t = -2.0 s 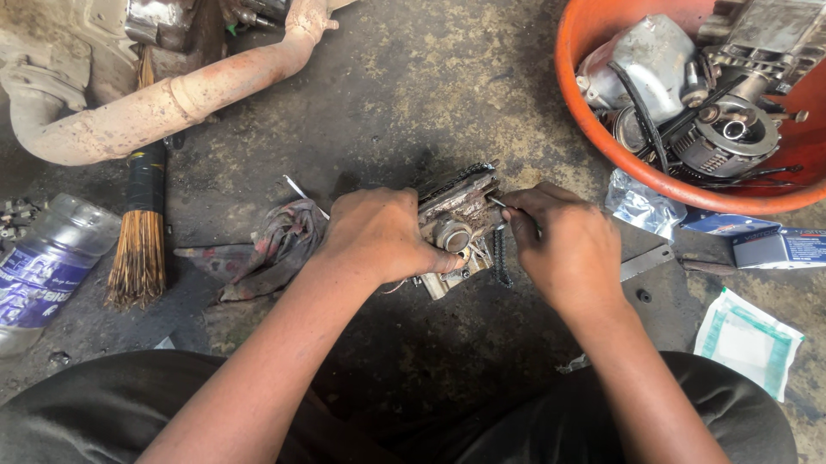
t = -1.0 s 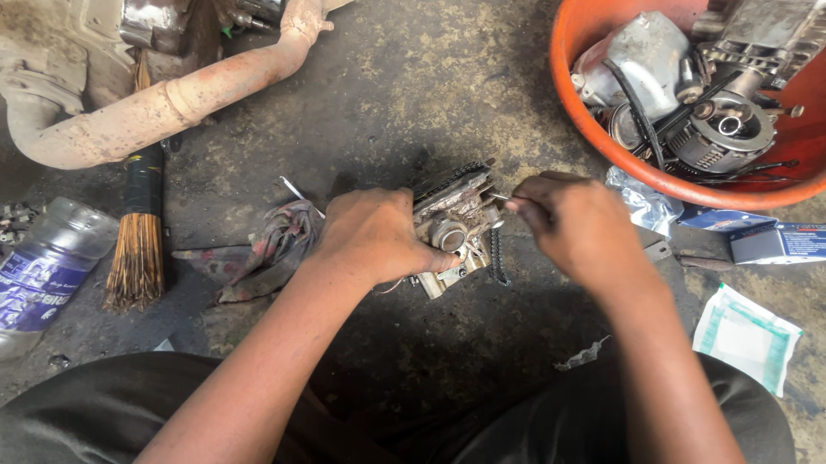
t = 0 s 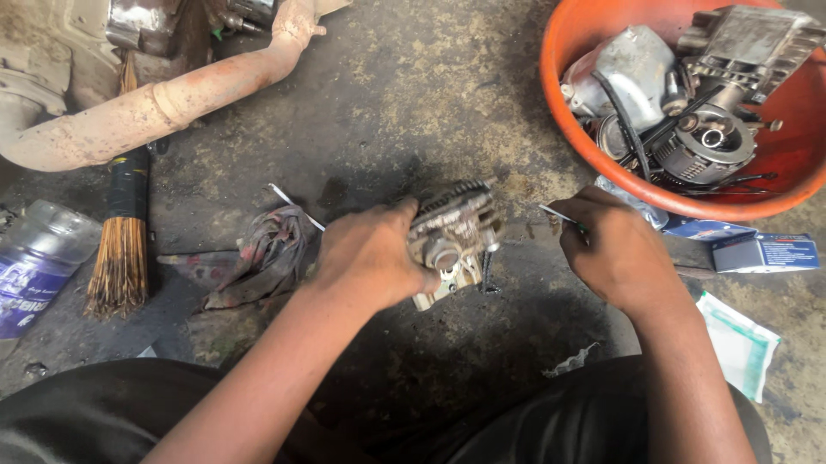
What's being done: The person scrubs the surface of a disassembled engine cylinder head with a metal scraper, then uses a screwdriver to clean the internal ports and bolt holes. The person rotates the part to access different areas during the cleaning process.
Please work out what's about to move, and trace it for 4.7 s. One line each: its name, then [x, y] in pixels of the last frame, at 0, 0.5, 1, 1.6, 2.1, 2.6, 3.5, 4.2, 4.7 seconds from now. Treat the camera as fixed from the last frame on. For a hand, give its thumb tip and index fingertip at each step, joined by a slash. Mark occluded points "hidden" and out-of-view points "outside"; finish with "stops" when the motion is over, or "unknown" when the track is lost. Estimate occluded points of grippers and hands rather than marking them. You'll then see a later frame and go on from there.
small green-handled screwdriver: [570, 223] [578, 242] [524, 274] [502, 266] [511, 268] [515, 269] [494, 272] [510, 258] [500, 263]
left hand: [432, 288]/[410, 220] [442, 304]/[417, 207] [434, 287]/[409, 195] [432, 287]/[403, 191] [432, 289]/[404, 199] stops
right hand: [569, 230]/[555, 209] [581, 254]/[565, 231] [513, 278]/[509, 261] [497, 275]/[499, 267] [495, 273]/[497, 259] [504, 272]/[498, 264] [484, 276]/[483, 264] [499, 253]/[497, 240] [487, 258]/[484, 246]

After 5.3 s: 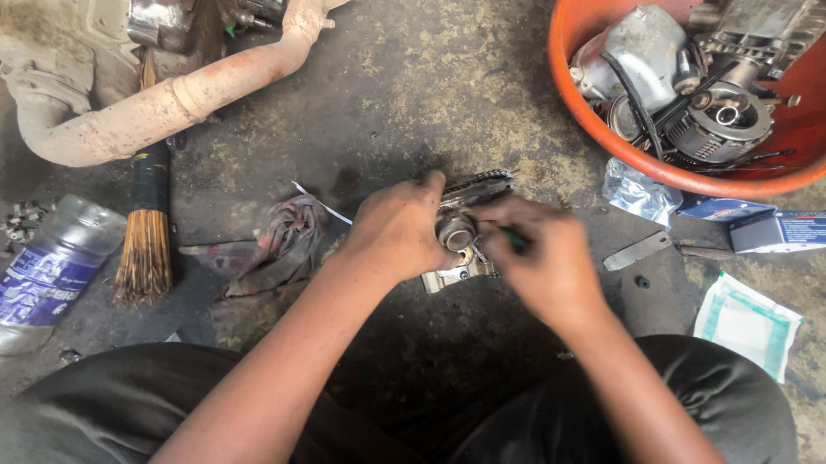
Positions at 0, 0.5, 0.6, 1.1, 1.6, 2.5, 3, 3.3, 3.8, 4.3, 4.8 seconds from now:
small green-handled screwdriver: [508, 235] [571, 227] [545, 229] [549, 189] [549, 201] [526, 208] [536, 204] [534, 203] [498, 215] [536, 204] [530, 205]
left hand: [452, 267]/[432, 188] [455, 146]/[454, 154] [452, 167]/[440, 170] [443, 177]/[432, 194] [440, 180]/[424, 183] [443, 177]/[431, 190] [442, 176]/[431, 186] [444, 175]/[431, 181] [444, 175]/[430, 177] [443, 177]/[428, 181] [444, 180]/[430, 187]
right hand: [493, 236]/[483, 219] [548, 221]/[543, 207] [528, 226]/[523, 208] [528, 227]/[507, 191] [551, 210]/[538, 200] [510, 210]/[509, 202] [530, 199]/[536, 198] [526, 198]/[533, 196] [500, 222]/[488, 207] [532, 201]/[528, 198] [525, 202]/[527, 203]

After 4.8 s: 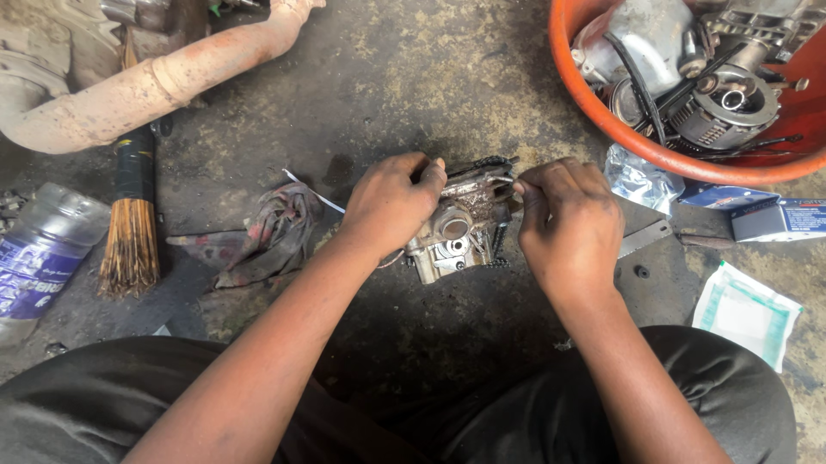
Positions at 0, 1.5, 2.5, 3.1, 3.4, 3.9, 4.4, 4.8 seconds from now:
small green-handled screwdriver: [532, 188] [574, 175] [534, 189] [549, 178] [622, 163] [599, 193] [581, 263] [598, 235]
left hand: [442, 164]/[428, 171] [442, 157]/[430, 167] [443, 158]/[432, 176] [440, 144]/[435, 154] [473, 184]/[462, 163] [435, 217]/[459, 176] [368, 167]/[360, 200] [382, 171]/[388, 227]
right hand: [526, 185]/[529, 186] [573, 179]/[576, 178] [530, 194]/[520, 186] [537, 184]/[537, 181] [613, 157]/[615, 164] [588, 188]/[581, 173] [527, 207]/[537, 193] [536, 159]/[504, 172]

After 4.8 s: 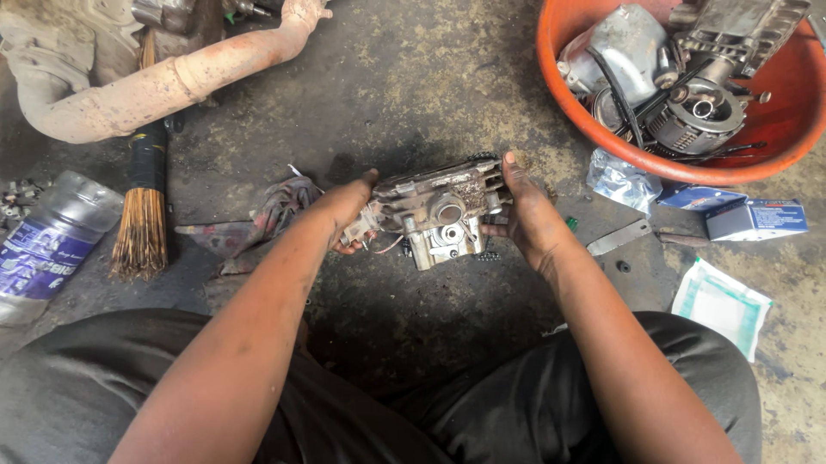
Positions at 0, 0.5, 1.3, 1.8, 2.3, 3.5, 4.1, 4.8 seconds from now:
metal engine cylinder head with timing chain: [441, 210] [466, 170] [455, 187] [456, 206] [439, 223] [436, 223] [450, 206] [468, 226]
small green-handled screwdriver: [569, 227] [569, 227] [569, 227] [569, 227] hidden [558, 246] [578, 240] [600, 222]
left hand: [377, 169]/[380, 220] [414, 135]/[373, 157] [390, 145]/[373, 162] [376, 161]/[363, 173] [377, 169]/[375, 191] [373, 173]/[367, 192] [387, 146]/[366, 144] [454, 245]/[429, 179]
right hand: [514, 155]/[487, 171] [590, 155]/[515, 152] [532, 176]/[508, 173] [524, 178]/[501, 180] [526, 164]/[494, 199] [569, 253]/[567, 220] [586, 239]/[590, 226] [572, 216]/[580, 203]

